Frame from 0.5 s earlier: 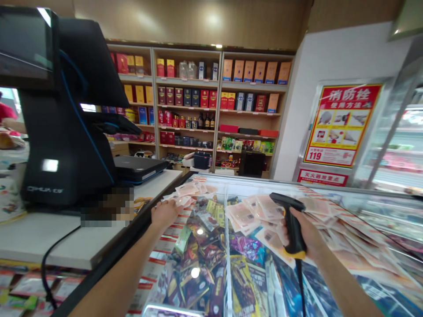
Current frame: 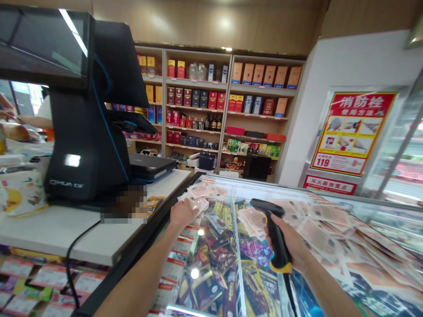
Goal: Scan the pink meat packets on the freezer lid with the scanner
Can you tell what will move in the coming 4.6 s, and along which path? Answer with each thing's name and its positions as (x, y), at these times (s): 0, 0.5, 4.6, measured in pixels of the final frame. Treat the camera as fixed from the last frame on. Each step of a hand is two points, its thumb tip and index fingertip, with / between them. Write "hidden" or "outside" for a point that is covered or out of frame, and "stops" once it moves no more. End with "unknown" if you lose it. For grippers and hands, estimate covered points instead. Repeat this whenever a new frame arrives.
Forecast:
black and yellow barcode scanner: (274, 232) (318, 238) (278, 238)
pink meat packet: (196, 208) (225, 210) hidden
left hand: (197, 208)/(189, 204) (220, 205)/(221, 202) (218, 210)/(214, 202)
right hand: (270, 217)/(266, 220) (313, 223)/(307, 228) (282, 224)/(272, 228)

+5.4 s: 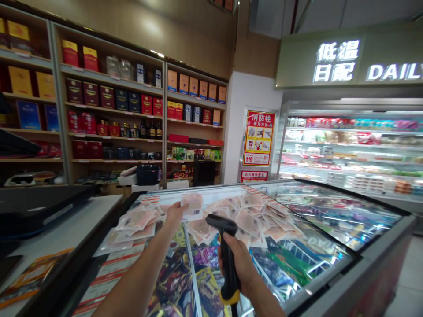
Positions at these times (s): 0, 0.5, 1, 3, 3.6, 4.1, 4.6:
black and yellow barcode scanner: (227, 254) (229, 250) (256, 236) (248, 245) (231, 238) (224, 232) (238, 229)
pink meat packet: (192, 206) (194, 207) (207, 213) hidden hidden hidden hidden
pink meat packet: hidden hidden hidden (178, 223) (201, 199) (201, 203) hidden
left hand: (187, 202)/(188, 203) (187, 201)/(188, 201) (207, 211)/(205, 211) (167, 206)/(169, 209) (191, 204)/(193, 202) (194, 207)/(195, 206) (171, 215)/(165, 212)
right hand: (226, 232)/(220, 248) (227, 229)/(223, 240) (254, 221)/(250, 228) (248, 228)/(242, 234) (231, 219)/(224, 228) (223, 216)/(218, 223) (236, 214)/(234, 221)

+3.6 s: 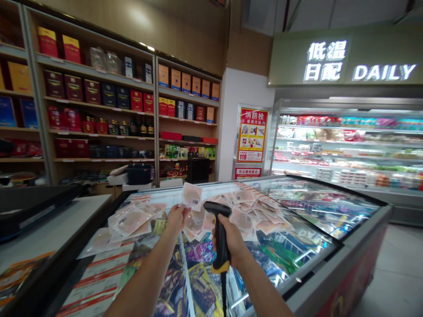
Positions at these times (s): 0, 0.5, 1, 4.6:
black and yellow barcode scanner: (220, 232) (214, 228) (228, 224) (245, 227)
left hand: (182, 201)/(184, 199) (185, 204)/(187, 203) (161, 214)/(156, 210) (133, 227)/(125, 227)
right hand: (221, 215)/(214, 223) (213, 212)/(208, 219) (226, 210)/(224, 217) (242, 215)/(240, 221)

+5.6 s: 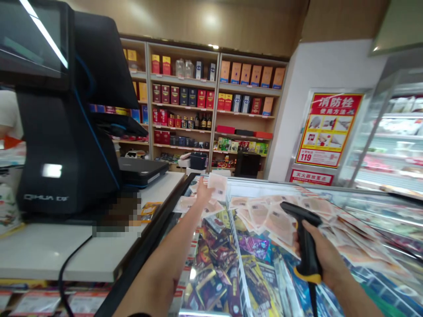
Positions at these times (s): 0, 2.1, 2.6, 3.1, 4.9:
black and yellow barcode scanner: (305, 238) (381, 265) (344, 252) (339, 253) (382, 264)
pink meat packet: (217, 187) (271, 208) (271, 208) (271, 208) hidden
pink meat packet: hidden (205, 207) (207, 206) (224, 211) (276, 207)
left hand: (214, 189)/(206, 179) (229, 202)/(225, 192) (213, 209)/(207, 207) (224, 208)/(223, 205) (266, 198)/(262, 192)
right hand: (300, 223)/(296, 227) (376, 247)/(370, 254) (340, 235)/(336, 241) (337, 235)/(330, 242) (379, 244)/(370, 251)

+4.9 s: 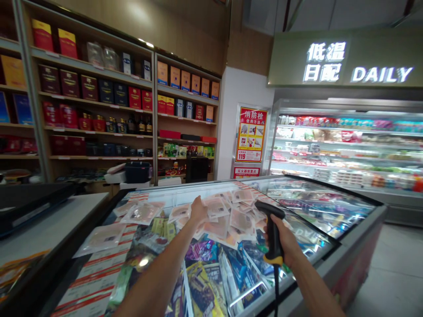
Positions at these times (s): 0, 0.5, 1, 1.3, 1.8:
black and yellow barcode scanner: (272, 230) (268, 235) (250, 237) (231, 242) (230, 243)
pink meat packet: (102, 238) (101, 238) (148, 233) (162, 225) (184, 196)
left hand: (205, 202)/(201, 197) (126, 230)/(115, 232) (150, 235)/(142, 234) (158, 216)/(159, 219) (178, 193)/(179, 192)
right hand: (270, 216)/(267, 223) (264, 223)/(262, 228) (246, 222)/(243, 228) (230, 223)/(225, 234) (227, 223)/(221, 233)

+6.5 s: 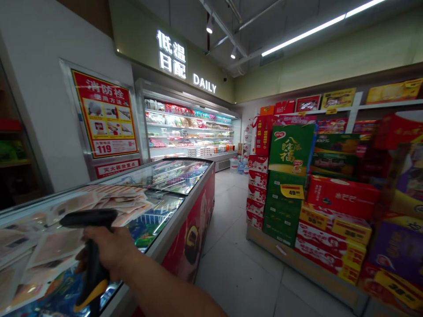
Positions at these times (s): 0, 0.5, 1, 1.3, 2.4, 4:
black and yellow barcode scanner: (91, 251) (63, 274) (27, 291) (10, 299) (116, 229) outside
pink meat packet: hidden hidden hidden outside (29, 239) hidden
right hand: (89, 233)/(84, 242) (56, 252)/(53, 264) (20, 265)/(10, 284) (4, 266)/outside (110, 216)/(109, 226) outside

